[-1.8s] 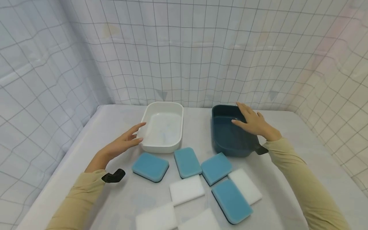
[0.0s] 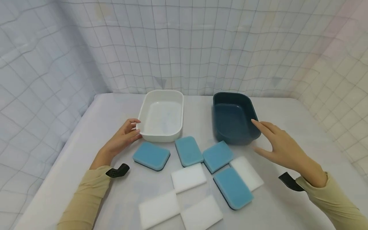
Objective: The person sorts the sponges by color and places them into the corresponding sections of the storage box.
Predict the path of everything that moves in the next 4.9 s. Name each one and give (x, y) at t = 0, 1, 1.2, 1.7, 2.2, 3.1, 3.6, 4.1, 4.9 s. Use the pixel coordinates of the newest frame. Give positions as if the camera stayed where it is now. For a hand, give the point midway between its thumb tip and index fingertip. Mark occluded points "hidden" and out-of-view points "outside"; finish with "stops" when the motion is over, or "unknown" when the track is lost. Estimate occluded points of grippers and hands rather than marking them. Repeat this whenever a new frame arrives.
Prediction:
white sponge: (247, 173) (247, 173) (247, 173) (244, 172) (244, 172) (248, 167) (254, 163) (246, 156) (229, 143)
right hand: (246, 135) (239, 168) (238, 172) (239, 175) (238, 176) (246, 171) (253, 168) (245, 162) (229, 147)

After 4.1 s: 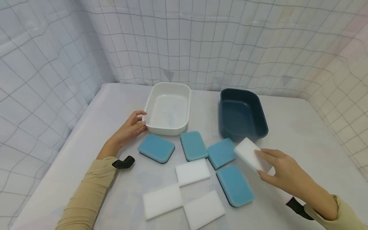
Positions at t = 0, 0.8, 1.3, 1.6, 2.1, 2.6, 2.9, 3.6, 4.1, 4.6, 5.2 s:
white sponge: (252, 155) (236, 141) (223, 131) (216, 127) (207, 122) (198, 117) (193, 114) (179, 108) (172, 106) (171, 108) (171, 112)
right hand: (252, 161) (236, 145) (222, 136) (215, 132) (207, 127) (197, 122) (192, 117) (179, 111) (172, 108) stops

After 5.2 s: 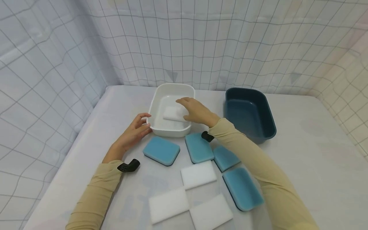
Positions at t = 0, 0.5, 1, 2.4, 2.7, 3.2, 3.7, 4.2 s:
right hand: (174, 109) (177, 105) (175, 111) (179, 153) (181, 162) (184, 173) (188, 178) (189, 180)

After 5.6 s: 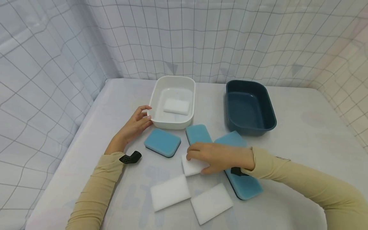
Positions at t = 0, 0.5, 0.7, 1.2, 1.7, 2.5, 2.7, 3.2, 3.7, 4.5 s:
white sponge: (197, 164) (197, 160) (198, 157) (195, 143) (191, 127) (179, 110) (176, 107) (173, 105) (171, 109) (172, 115)
right hand: (189, 166) (190, 163) (190, 159) (188, 146) (184, 129) (172, 111) (169, 107) (166, 107) (164, 111) (165, 116)

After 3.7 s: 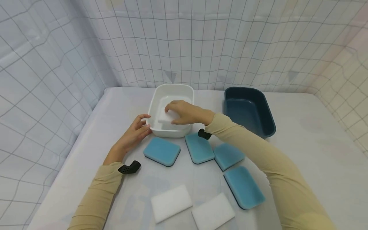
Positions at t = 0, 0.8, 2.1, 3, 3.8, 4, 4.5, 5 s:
white sponge: (170, 116) (171, 123) (173, 122) (176, 121) stops
right hand: (163, 118) (165, 124) (164, 122) (171, 116) (181, 125) (182, 128) (186, 141) (193, 152)

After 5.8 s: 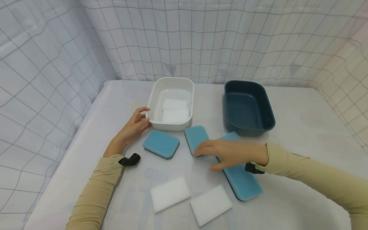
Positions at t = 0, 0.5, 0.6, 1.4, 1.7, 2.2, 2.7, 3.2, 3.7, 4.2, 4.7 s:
white sponge: (211, 205) (211, 205) (211, 205) (211, 205) (211, 205) (211, 206) (211, 206) (211, 206) (209, 200) (210, 198) (209, 192)
right hand: (195, 164) (199, 177) (201, 180) (207, 198) (208, 202) (210, 205) (210, 205) (210, 203) (207, 198) (208, 195) (207, 191)

